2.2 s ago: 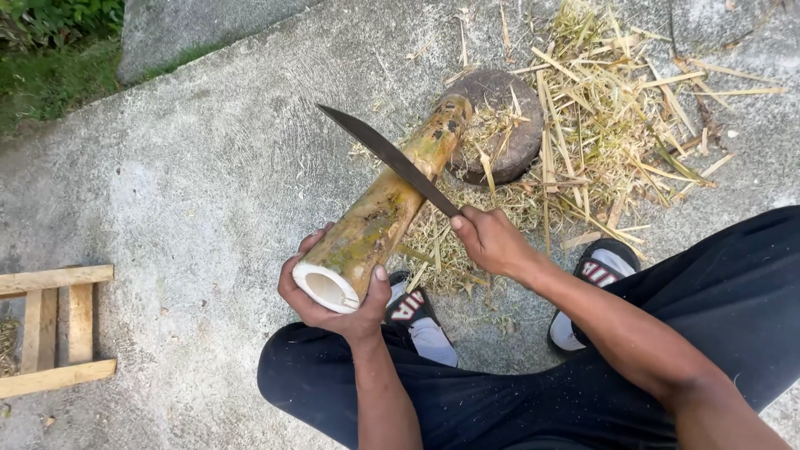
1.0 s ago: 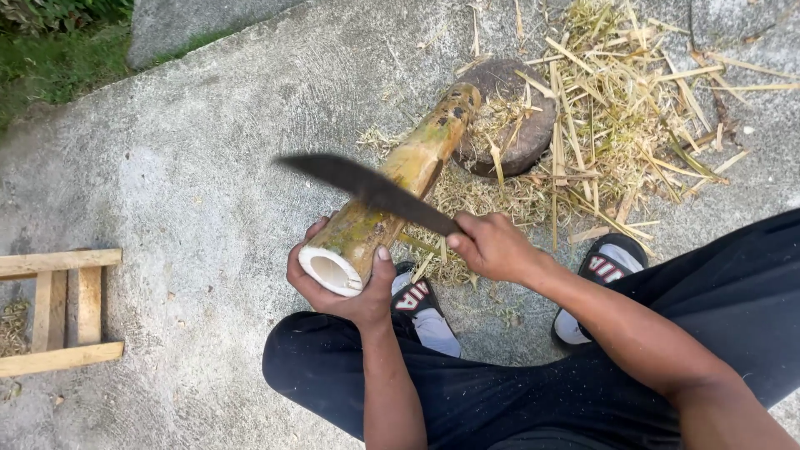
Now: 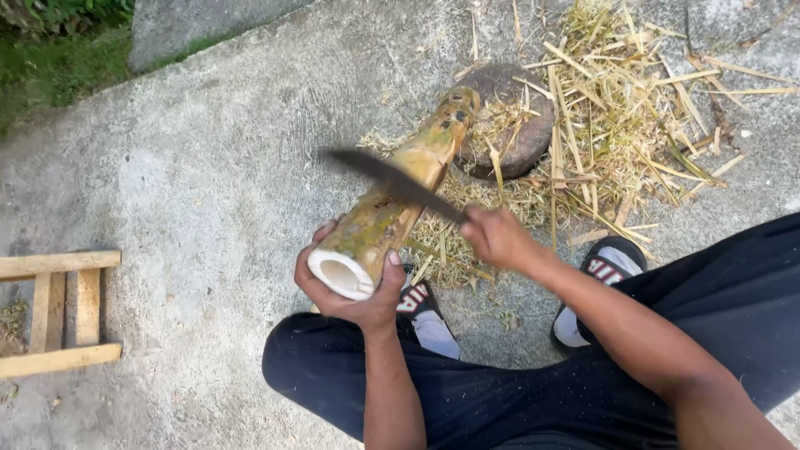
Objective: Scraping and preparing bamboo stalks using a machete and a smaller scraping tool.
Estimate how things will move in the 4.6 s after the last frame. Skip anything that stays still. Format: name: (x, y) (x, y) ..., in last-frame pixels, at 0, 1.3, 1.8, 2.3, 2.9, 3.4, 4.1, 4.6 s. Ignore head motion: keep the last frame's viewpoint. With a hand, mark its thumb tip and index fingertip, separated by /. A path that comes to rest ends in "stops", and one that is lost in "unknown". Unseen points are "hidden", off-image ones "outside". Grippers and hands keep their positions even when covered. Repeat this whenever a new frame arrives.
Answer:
hollow bamboo stalk: (392, 200) (386, 201) (388, 200) (385, 202) (384, 194) (389, 196) (371, 184) (408, 208)
dark-bladed machete: (412, 190) (398, 198) (418, 172) (424, 155) (406, 166) (427, 155) (465, 117) (416, 157)
left hand: (388, 253)/(312, 244) (380, 250)/(303, 250) (376, 253)/(303, 250) (374, 254)/(296, 254) (365, 245)/(293, 245) (370, 243)/(297, 247) (361, 235)/(292, 227) (424, 273)/(350, 248)
right hand: (461, 228)/(469, 230) (458, 220)/(470, 237) (463, 227)/(468, 239) (470, 198)/(479, 230) (460, 213)/(464, 231) (466, 208)/(469, 227) (492, 176)/(490, 185) (472, 204)/(474, 191)

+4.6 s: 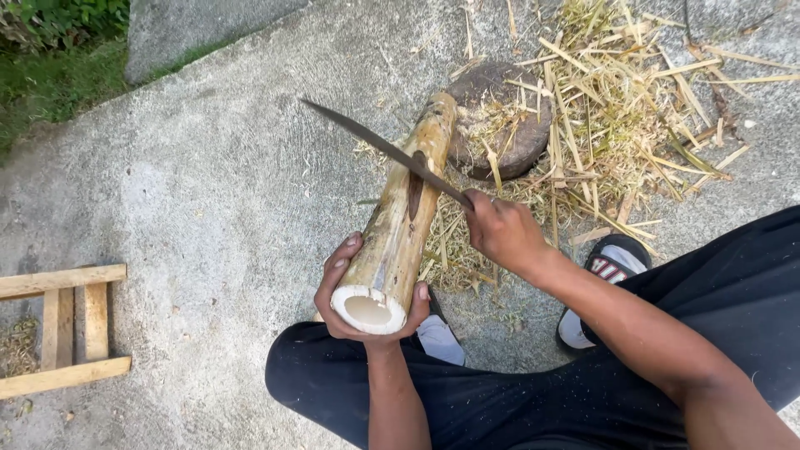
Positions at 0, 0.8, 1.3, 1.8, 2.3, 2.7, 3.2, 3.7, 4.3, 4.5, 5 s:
dark-bladed machete: (410, 164) (394, 207) (435, 152) (392, 207) (413, 165) (407, 179) (413, 170) (414, 185) (399, 203) (410, 166) (405, 192)
left hand: (419, 283)/(343, 261) (410, 281)/(338, 259) (405, 282)/(336, 258) (397, 282)/(325, 257) (404, 290)/(335, 260) (407, 287)/(335, 257) (402, 290)/(333, 258) (400, 284)/(332, 253) (403, 288)/(334, 255) (398, 286)/(331, 250) (405, 289)/(339, 250)
right hand: (468, 208)/(470, 195) (470, 220)/(466, 201) (484, 195)/(483, 182) (468, 219)/(462, 204) (475, 199)/(474, 188) (477, 204)/(472, 197) (475, 207)/(470, 199) (475, 204)/(473, 197) (470, 219)/(464, 198) (483, 199)/(475, 192) (473, 212)/(472, 197)

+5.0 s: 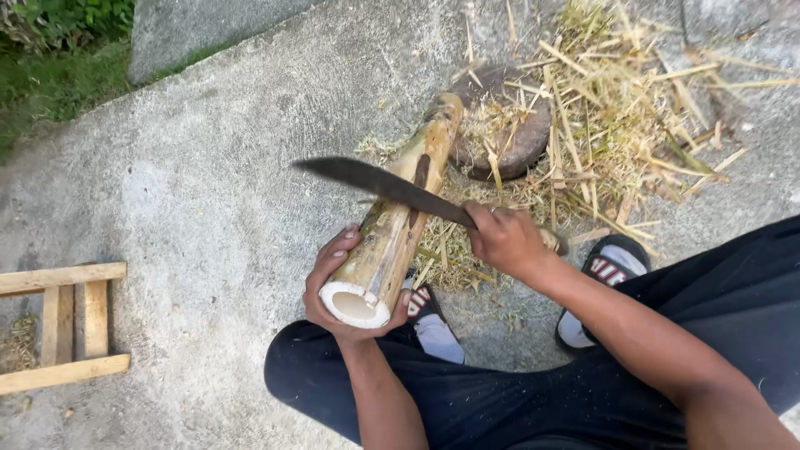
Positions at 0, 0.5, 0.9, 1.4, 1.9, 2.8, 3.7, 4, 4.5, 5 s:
hollow bamboo stalk: (396, 215) (397, 215) (390, 213) (395, 213) (397, 216) (391, 217) (380, 214) stops
dark-bladed machete: (408, 195) (428, 159) (447, 146) (422, 162) (412, 169) (442, 145) (392, 181) (391, 180) (390, 193) (421, 161)
left hand: (407, 291)/(342, 251) (406, 287)/(343, 251) (391, 281)/(327, 250) (396, 286)/(332, 253) (404, 291)/(341, 255) (392, 288)/(334, 250) (382, 274)/(315, 256) (381, 273)/(311, 254) (390, 274)/(322, 252) (387, 271)/(318, 253)
right hand: (474, 216)/(473, 201) (486, 201)/(484, 194) (494, 199)/(499, 197) (471, 199)/(470, 195) (472, 206)/(471, 193) (483, 196)/(487, 207) (463, 212)/(460, 211) (467, 216)/(463, 211) (452, 222)/(451, 211) (478, 200)/(478, 198)

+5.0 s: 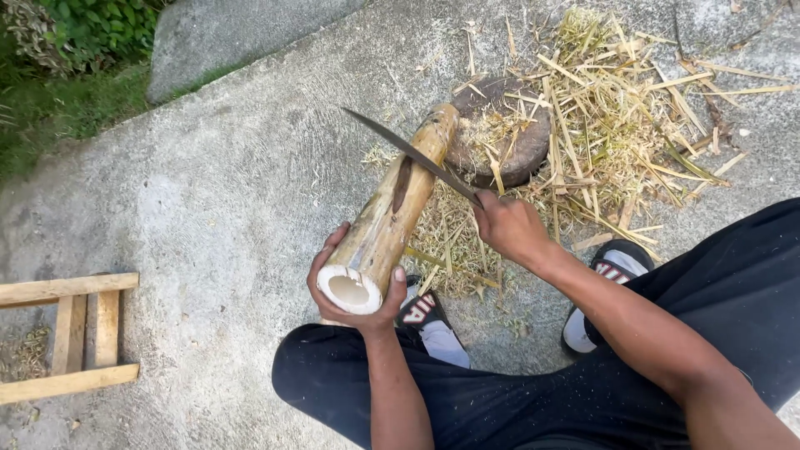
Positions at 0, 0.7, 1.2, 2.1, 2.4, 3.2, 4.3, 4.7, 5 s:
dark-bladed machete: (428, 165) (397, 199) (414, 176) (439, 156) (399, 207) (436, 164) (430, 172) (478, 146) (404, 186)
left hand: (395, 265)/(329, 247) (381, 265)/(299, 271) (389, 268)/(306, 270) (395, 263)/(312, 270) (397, 273)/(311, 273) (394, 275)/(310, 270) (403, 278)/(319, 268) (377, 268)/(294, 266) (387, 267)/(288, 259)
right hand: (482, 203)/(482, 200) (465, 227)/(463, 207) (473, 221)/(476, 203) (483, 210)/(482, 199) (473, 232)/(466, 211) (486, 205)/(489, 201) (488, 220)/(488, 205) (512, 194)/(515, 188) (458, 227)/(465, 234)

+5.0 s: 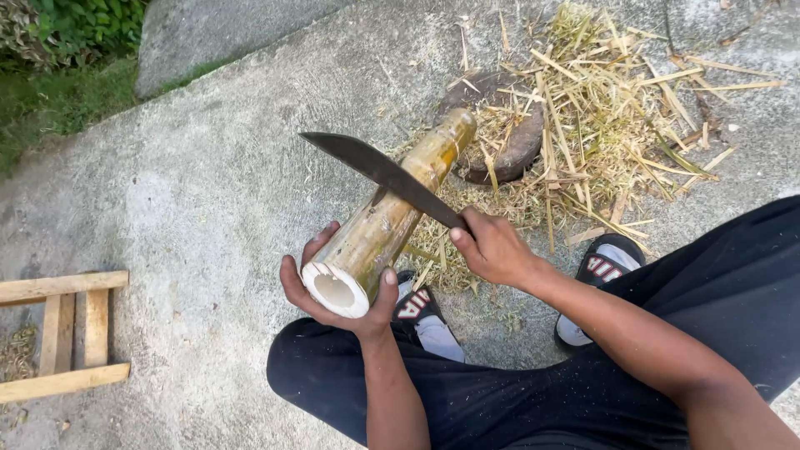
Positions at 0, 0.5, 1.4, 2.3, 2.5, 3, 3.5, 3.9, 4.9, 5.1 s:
dark-bladed machete: (402, 185) (389, 203) (423, 178) (402, 190) (416, 182) (400, 196) (424, 169) (431, 157) (438, 147) (404, 189)
left hand: (386, 268)/(286, 260) (386, 272)/(307, 261) (400, 271)/(325, 259) (385, 271)/(309, 259) (385, 272)/(310, 256) (384, 276)/(309, 260) (384, 277)/(309, 256) (385, 281)/(312, 259) (379, 277)/(308, 258) (378, 280)/(306, 258)
right hand: (457, 227)/(464, 234) (451, 242)/(462, 247) (465, 213)/(473, 228) (460, 216)/(466, 232) (461, 229)/(469, 238) (461, 222)/(466, 240) (466, 220)/(471, 237) (471, 213)/(478, 234) (471, 201)/(475, 225) (462, 217)/(468, 237)

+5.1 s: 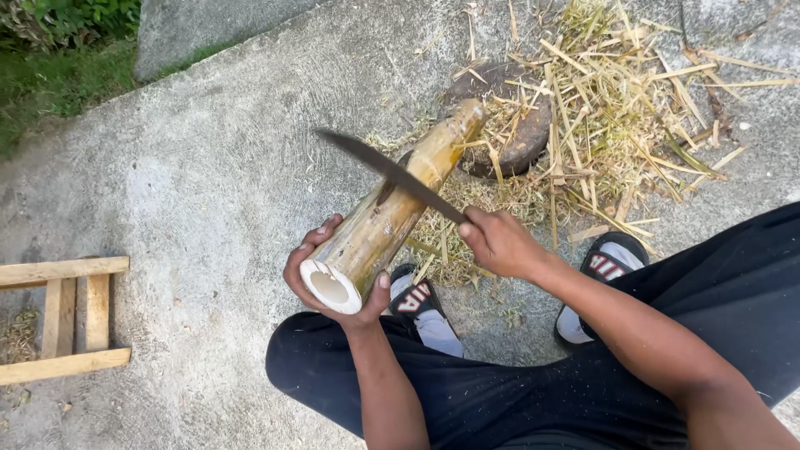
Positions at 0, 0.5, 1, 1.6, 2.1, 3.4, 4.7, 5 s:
dark-bladed machete: (408, 183) (401, 183) (404, 189) (393, 203) (418, 168) (411, 170) (399, 176) (442, 135)
left hand: (381, 273)/(309, 250) (361, 257)/(291, 252) (379, 257)/(305, 249) (381, 261)/(308, 253) (385, 266)/(312, 258) (373, 258)/(299, 256) (364, 256)/(291, 251) (373, 257)/(300, 252)
right hand: (466, 212)/(471, 232) (451, 224)/(463, 242) (449, 234)/(459, 242) (450, 234)/(461, 242) (458, 215)/(469, 229) (454, 222)/(462, 233) (456, 218)/(464, 228) (479, 190)/(488, 217)

